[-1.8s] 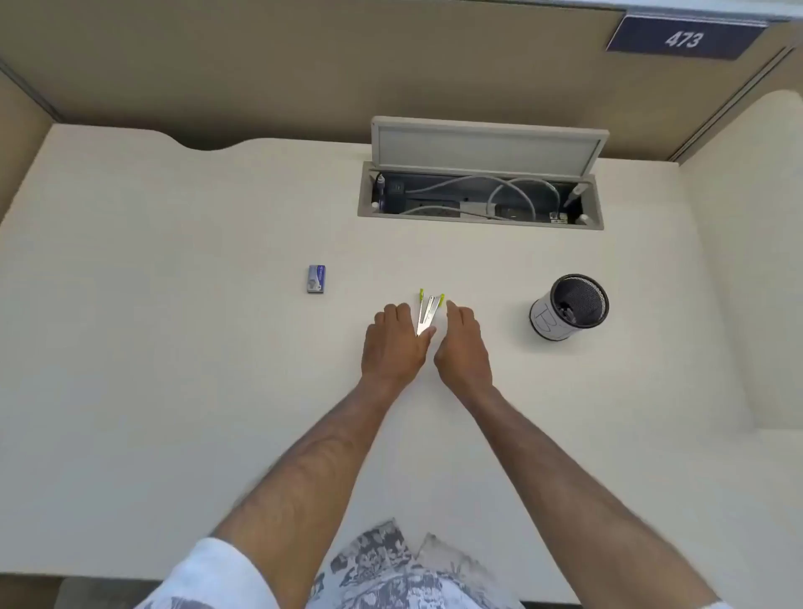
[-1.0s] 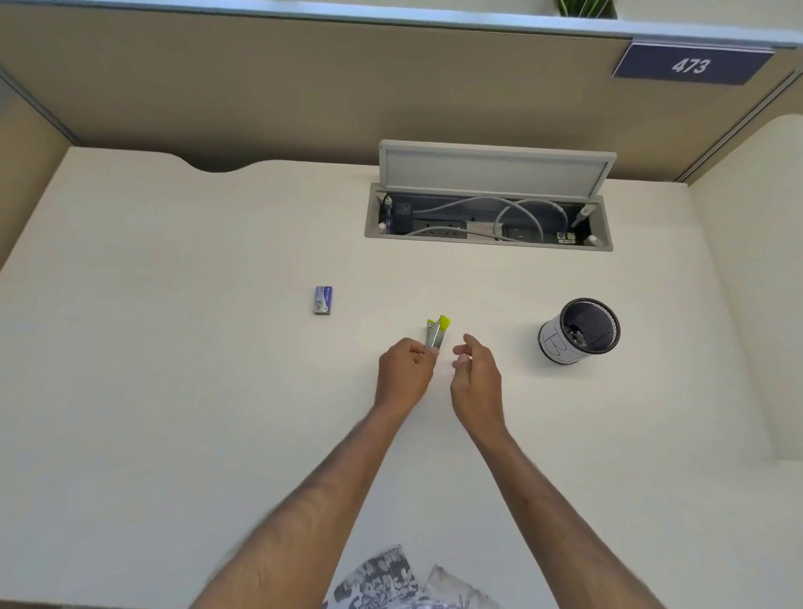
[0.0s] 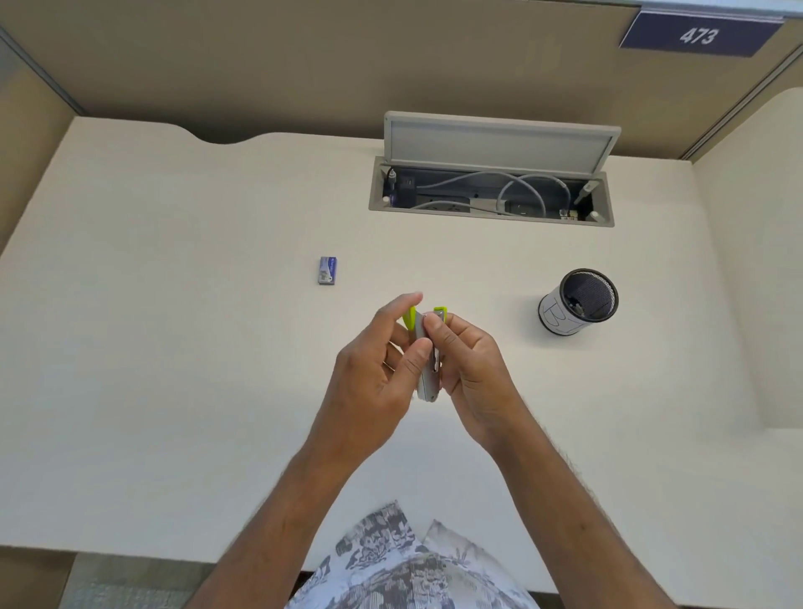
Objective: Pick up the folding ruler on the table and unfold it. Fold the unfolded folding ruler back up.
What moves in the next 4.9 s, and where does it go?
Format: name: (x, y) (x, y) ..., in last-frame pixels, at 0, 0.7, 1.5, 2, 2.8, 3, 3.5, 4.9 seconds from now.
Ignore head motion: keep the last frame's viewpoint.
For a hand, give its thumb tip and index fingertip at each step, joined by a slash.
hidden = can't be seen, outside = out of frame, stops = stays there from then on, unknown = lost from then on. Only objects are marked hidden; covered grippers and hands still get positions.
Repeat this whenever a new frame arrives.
silver stapler with lime-green tips: (427, 355) (434, 362) (435, 381) (426, 400) (418, 389) (417, 390) (418, 388) (420, 357)
left hand: (420, 340)/(422, 292) (419, 342)/(407, 311) (427, 376)/(426, 380) (433, 357)/(454, 372) (403, 337)/(444, 365) (400, 335)/(446, 365) (396, 338)/(443, 373) (395, 348)/(462, 355)
right hand: (426, 317)/(407, 330) (460, 298)/(442, 325) (465, 294)/(440, 287) (445, 301)/(424, 288) (432, 336)/(429, 328) (434, 335)/(430, 326) (439, 341)/(429, 329) (426, 344)/(430, 346)

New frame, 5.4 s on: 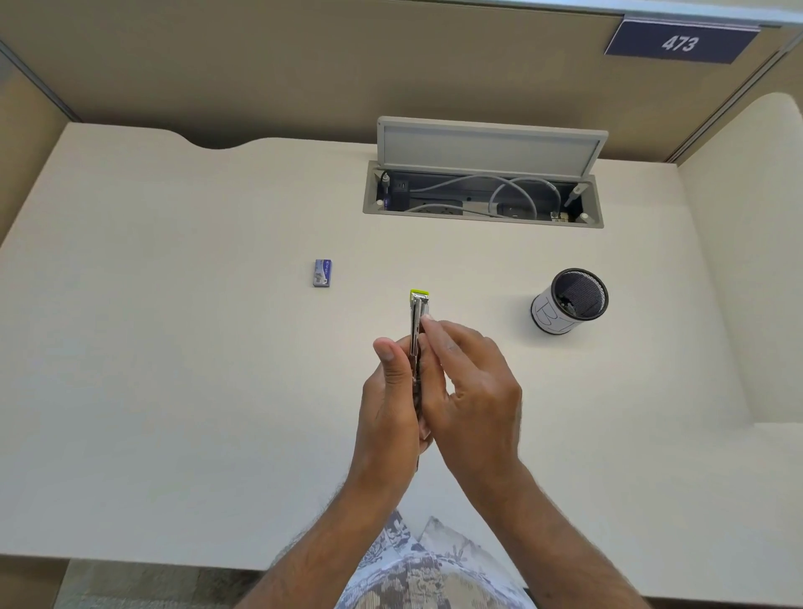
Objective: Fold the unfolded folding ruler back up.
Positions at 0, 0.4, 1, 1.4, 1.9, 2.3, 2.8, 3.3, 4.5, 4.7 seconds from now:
silver stapler with lime-green tips: (417, 367) (416, 365) (406, 389) (420, 396) (421, 400) (430, 401) (432, 400) (427, 398) (437, 412) (435, 411)
left hand: (391, 338)/(449, 360) (391, 337)/(449, 359) (361, 350)/(439, 351) (374, 350)/(445, 372) (379, 352)/(454, 363) (389, 357)/(463, 362) (390, 352)/(460, 372) (391, 350)/(469, 364) (403, 364)/(471, 388) (401, 362)/(470, 383)
right hand: (432, 343)/(431, 319) (434, 344)/(429, 323) (415, 356)/(412, 337) (435, 355)/(432, 339) (434, 356)/(433, 334) (441, 339)/(442, 320) (446, 338)/(444, 325) (448, 365)/(434, 330) (441, 362)/(457, 373) (439, 362)/(457, 375)

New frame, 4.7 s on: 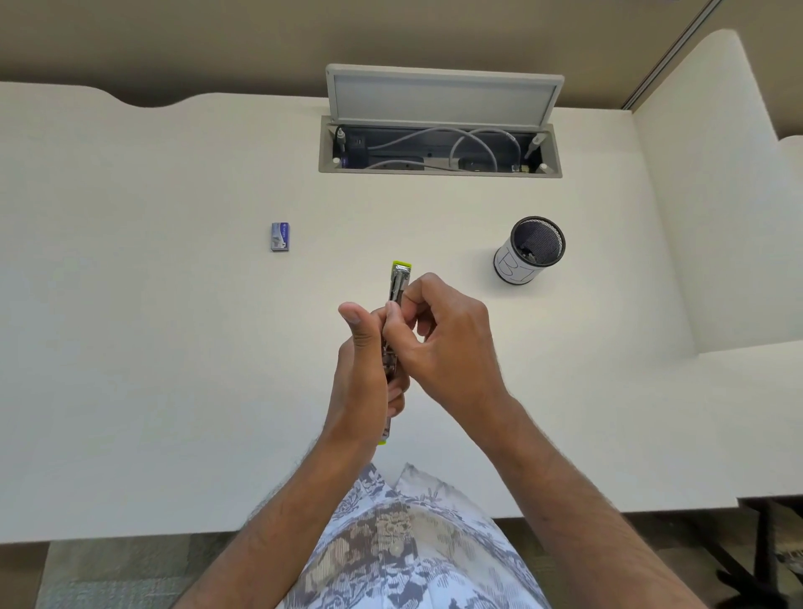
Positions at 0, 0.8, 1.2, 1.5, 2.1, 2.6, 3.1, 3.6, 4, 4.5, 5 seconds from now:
silver stapler with lime-green tips: (390, 352) (388, 366) (382, 366) (388, 363) (388, 364) (387, 362) (386, 359) (372, 321) (376, 283) (365, 281) (387, 282)
left hand: (348, 301)/(426, 325) (390, 317)/(415, 345) (382, 314)/(413, 338) (386, 307)/(404, 352) (389, 314)/(414, 344) (381, 311)/(411, 334) (384, 307)/(416, 324) (389, 292)/(390, 310) (390, 263)/(391, 288) (365, 268)/(371, 272) (397, 293)/(391, 286)
right hand: (395, 307)/(414, 319) (396, 339)/(398, 340) (387, 345)/(381, 356) (404, 302)/(403, 285) (399, 296)/(399, 295) (399, 306)/(402, 312) (441, 277)/(437, 276) (552, 246)/(541, 240) (409, 275)/(401, 268) (381, 317)/(381, 314) (400, 267)/(403, 291)

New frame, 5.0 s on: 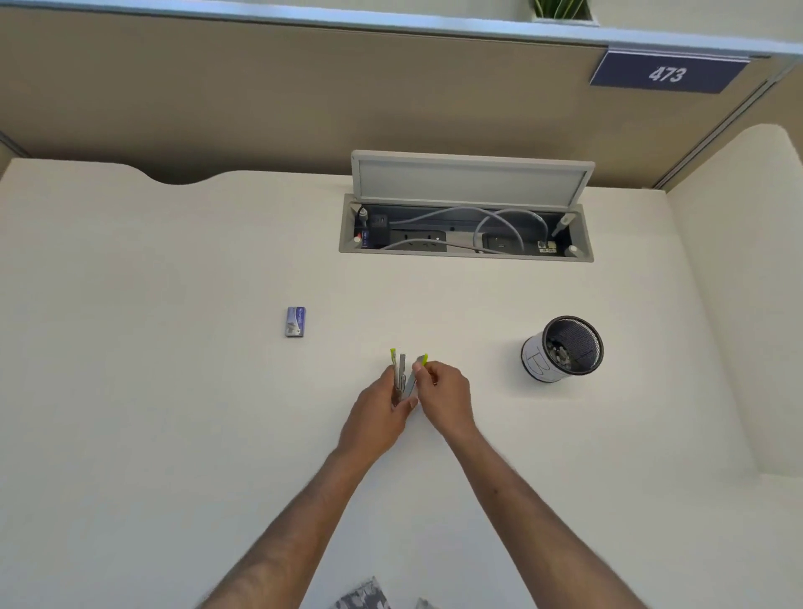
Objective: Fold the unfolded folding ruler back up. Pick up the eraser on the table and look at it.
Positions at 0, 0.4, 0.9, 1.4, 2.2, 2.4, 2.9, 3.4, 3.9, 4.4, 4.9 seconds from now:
silver stapler with lime-green tips: (405, 379) (403, 359) stops
small blue and white staple box: (295, 321) (295, 321) (295, 321) (295, 360) (302, 468) (328, 516) (339, 576) (350, 584) (346, 574) (344, 564) (345, 561)
left hand: (416, 392)/(409, 383) (409, 364)/(377, 332) (310, 336)/(285, 337) (295, 381)/(283, 366) (294, 492)/(272, 464) (311, 545)/(291, 487) outside/(284, 595) outside/(313, 599) (314, 605)/(309, 591) (314, 594)/(310, 568) (318, 581)/(312, 570)
right hand: (420, 364)/(422, 393) (418, 347)/(414, 361) (350, 376)/(354, 370) (334, 423)/(346, 375) (361, 484)/(346, 435) (354, 542)/(353, 473) (362, 583)/(364, 523) (420, 559)/(396, 515) (397, 547)/(412, 556) (408, 550)/(399, 541) (396, 555)/(412, 548)

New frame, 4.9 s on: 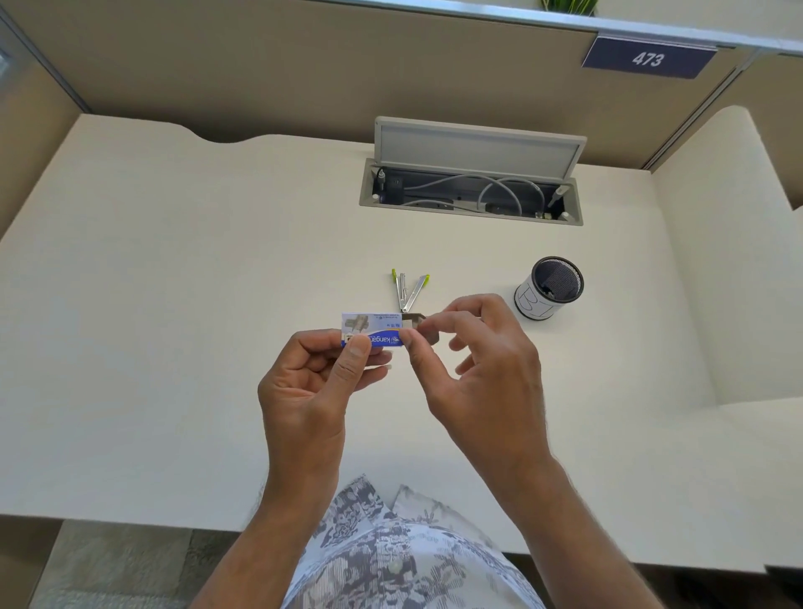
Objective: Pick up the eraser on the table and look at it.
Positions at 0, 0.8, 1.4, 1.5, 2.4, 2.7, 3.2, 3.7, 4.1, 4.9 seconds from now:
left hand: (357, 339)/(352, 337) (363, 339)/(356, 338) (366, 344)/(362, 344) (366, 344)/(362, 343) (361, 340)/(359, 339) (362, 341)/(358, 340) (366, 343)/(361, 341) (372, 343)/(368, 344) stops
right hand: (411, 328)/(421, 333) (423, 321)/(425, 327) (419, 330)/(424, 334) (421, 329)/(426, 333) (415, 331)/(417, 320) (424, 329)/(422, 325) (426, 332)/(426, 325) (430, 330)/(424, 328) (431, 321)/(427, 319) (414, 340)/(417, 331)

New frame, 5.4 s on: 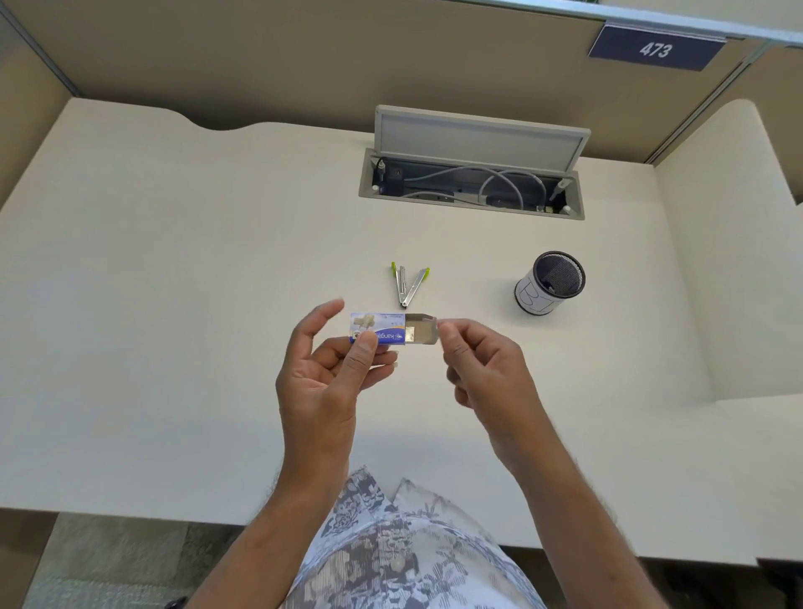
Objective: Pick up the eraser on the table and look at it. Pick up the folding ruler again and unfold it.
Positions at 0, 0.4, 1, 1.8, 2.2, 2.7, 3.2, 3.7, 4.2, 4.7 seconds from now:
silver stapler with lime-green tips: (408, 285) (408, 285) (408, 285) (408, 285) (408, 285) (420, 301) (434, 336) (420, 371) (422, 396) (420, 414)
small blue and white staple box: (384, 329) (392, 334) (387, 335) (318, 252) stops
left hand: (367, 337)/(347, 305) (379, 344)/(365, 311) (390, 350)/(371, 331) (330, 265)/(302, 262) (427, 311)/(411, 289) (411, 316)/(414, 307) (425, 364)/(422, 348) (408, 372)/(421, 372) (417, 369)/(432, 307) (430, 369)/(423, 351)
right hand: (444, 327)/(428, 336) (422, 328)/(419, 345) (417, 323)/(407, 331) (438, 386)/(428, 376) (449, 377)/(435, 363) (462, 344)/(444, 344) (431, 315)/(423, 325) (433, 308)/(436, 332) (434, 310)/(421, 338) (427, 322)/(418, 352)

